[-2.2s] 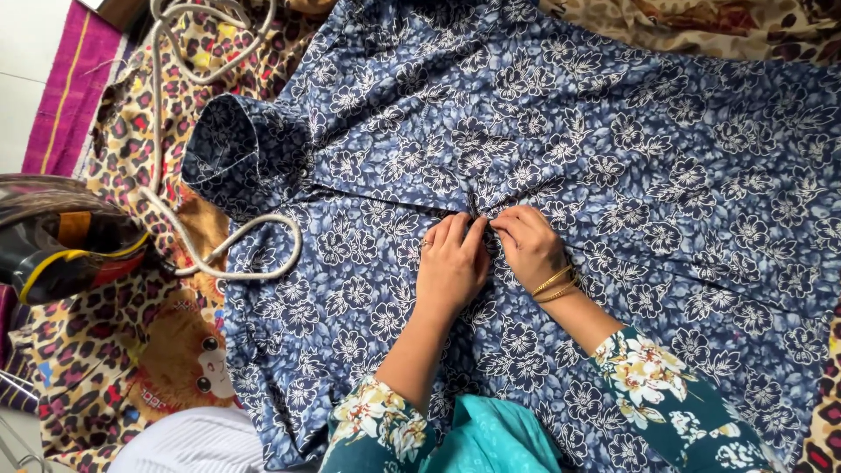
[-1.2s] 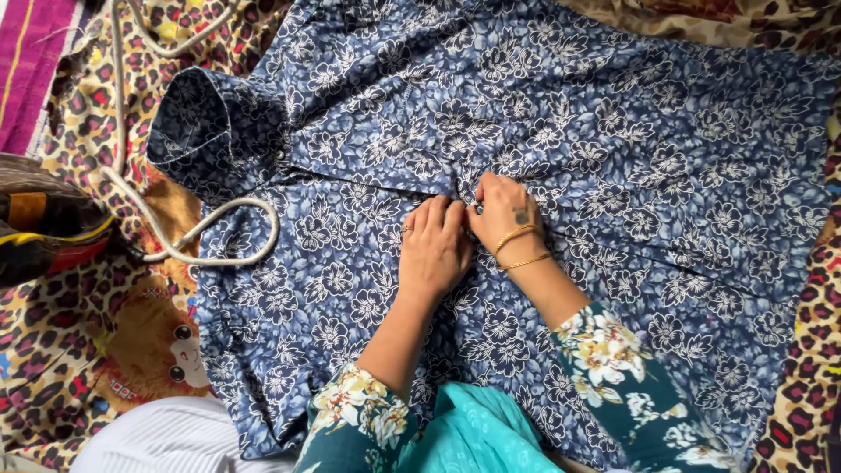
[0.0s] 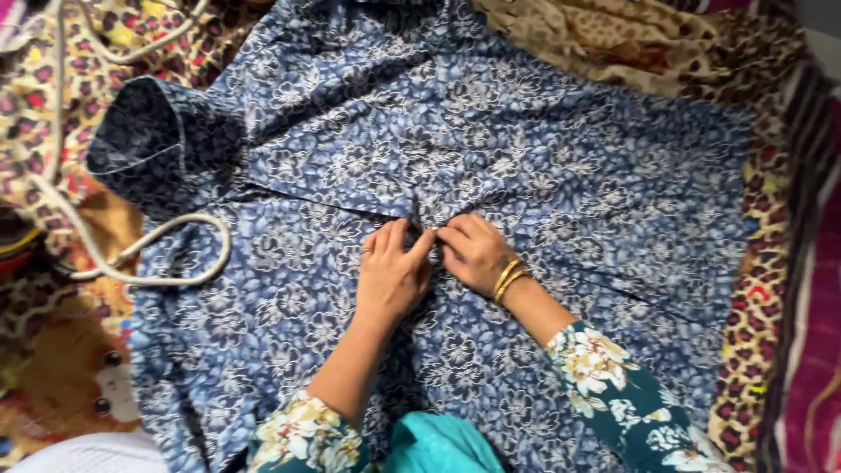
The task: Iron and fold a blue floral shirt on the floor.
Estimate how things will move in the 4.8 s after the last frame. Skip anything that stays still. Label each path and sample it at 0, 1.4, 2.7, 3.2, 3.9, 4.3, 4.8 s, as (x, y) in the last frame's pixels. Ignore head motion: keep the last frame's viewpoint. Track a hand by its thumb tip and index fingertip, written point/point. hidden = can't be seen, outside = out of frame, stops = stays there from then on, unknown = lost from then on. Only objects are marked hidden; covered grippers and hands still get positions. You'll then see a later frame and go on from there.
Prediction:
blue floral shirt: (447, 236) (447, 237) (463, 248) (458, 245) (457, 242) (457, 239) (460, 235)
left hand: (426, 265)/(430, 230) (423, 263)/(428, 229) (579, 305)/(566, 256) (573, 269)/(571, 262) (568, 271)/(570, 264) (568, 265)/(565, 238) (556, 269)/(560, 260)
right hand: (445, 252)/(440, 234) (484, 268)/(484, 234) (592, 259)/(594, 254) (588, 259)/(588, 254) (583, 266)/(584, 256) (583, 266)/(580, 257) (590, 274)/(586, 268)

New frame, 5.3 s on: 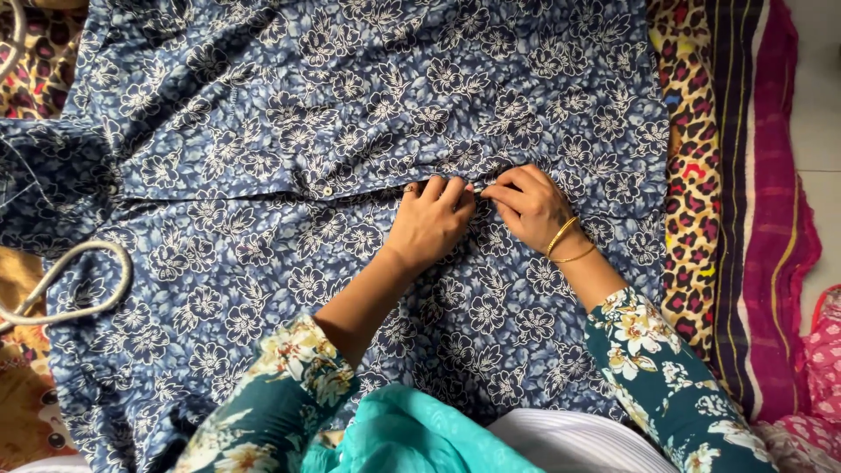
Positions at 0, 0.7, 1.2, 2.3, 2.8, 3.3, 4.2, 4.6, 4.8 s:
blue floral shirt: (368, 192) (377, 192) (372, 181) (355, 127) (337, 136) (340, 144) (394, 156) (396, 160) (388, 144)
left hand: (465, 216)/(470, 192) (477, 234)/(478, 206) (331, 222)/(319, 201) unknown
right hand: (499, 198)/(489, 191) (482, 201)/(492, 189) (564, 203)/(583, 192) (296, 44)/outside (254, 173)/(208, 139) outside (341, 68)/(334, 13) outside outside

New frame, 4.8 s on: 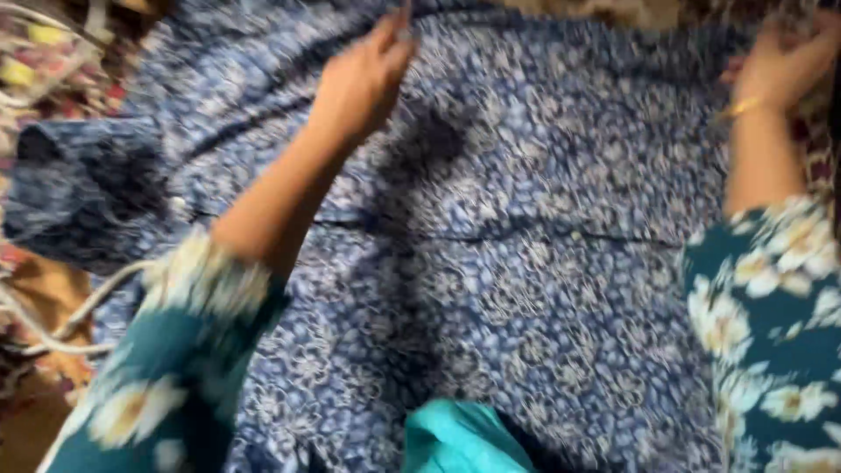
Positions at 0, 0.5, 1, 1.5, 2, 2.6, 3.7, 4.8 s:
blue floral shirt: (440, 236) (460, 239) (456, 232) (456, 229) (442, 242) (439, 235) (421, 251) (383, 257)
left hand: (393, 67)/(410, 41) (431, 38)/(430, 36) (523, 255)/(517, 195) (501, 233)/(505, 222) (542, 294)/(542, 237) (535, 292)/(538, 240) (366, 261)/(336, 218) (380, 402)/(384, 386)
right hand: (773, 17)/(803, 15) (774, 57)/(790, 39) (646, 251)/(665, 206) (639, 234)/(634, 220) (594, 120)/(607, 78) (553, 101)/(557, 51) (576, 188)/(601, 157) outside

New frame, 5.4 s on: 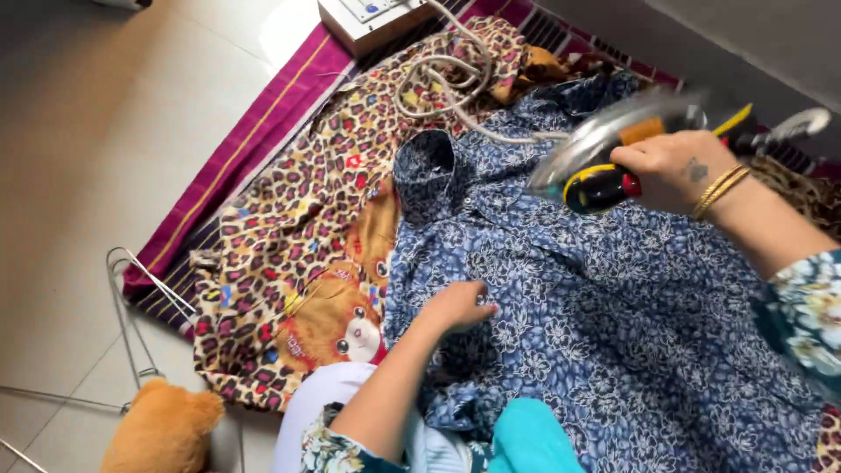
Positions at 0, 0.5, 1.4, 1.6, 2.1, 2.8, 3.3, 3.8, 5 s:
blue floral shirt: (618, 276) (618, 276) (609, 270) (606, 272) (611, 270) (626, 274) (635, 287) (643, 290) (623, 269)
black and yellow corded iron: (624, 151) (564, 202) (565, 185) (570, 179) (636, 195) (678, 214) (684, 214) (651, 166) (598, 153)
left hand: (496, 309)/(483, 294) (482, 225)/(473, 213) (478, 169)/(451, 141) (477, 194)/(450, 148) (468, 187)/(438, 157) (489, 127)/(471, 119) (563, 68)/(574, 1) (551, 37)/(554, 13) (471, 114)/(466, 96)
right hand: (627, 176)/(623, 168) (573, 187)/(576, 160) (573, 176)/(562, 145) (578, 177)/(563, 149) (643, 184)/(643, 156) (683, 210)/(680, 175) (695, 215)/(686, 183) (658, 152)/(665, 125) (600, 145)/(591, 120)

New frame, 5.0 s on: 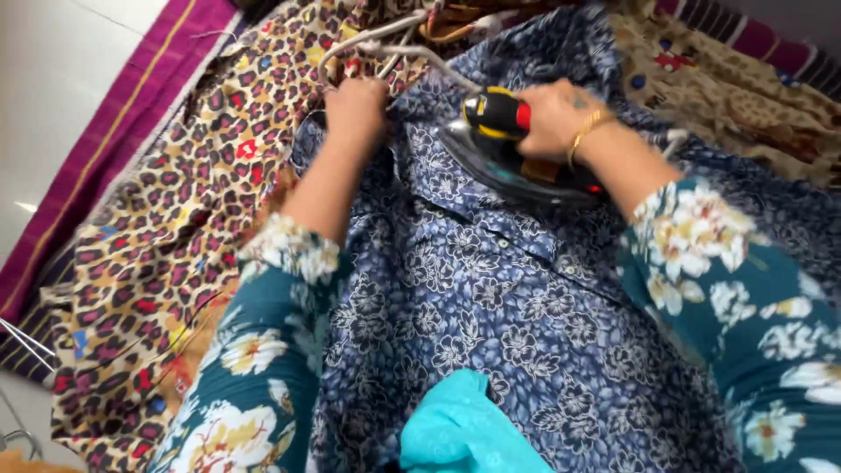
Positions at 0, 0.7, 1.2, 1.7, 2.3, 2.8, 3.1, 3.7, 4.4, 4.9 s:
blue floral shirt: (572, 276) (572, 284) hidden hidden (569, 314) (569, 314) (588, 316) (600, 317) stops
black and yellow corded iron: (519, 151) (568, 95) (682, 252) (579, 146) (656, 257) (719, 264) (748, 229) (680, 126) (811, 280) outside
left hand: (389, 121)/(380, 102) (412, 102)/(378, 76) unknown
right hand: (522, 141)/(511, 112) (594, 116)/(612, 63) (701, 248)/(705, 207) (591, 121)/(603, 94) (663, 250)/(656, 213) (735, 250)/(743, 213) (770, 211)/(789, 176) (719, 72)/(743, 61) (840, 259)/outside outside

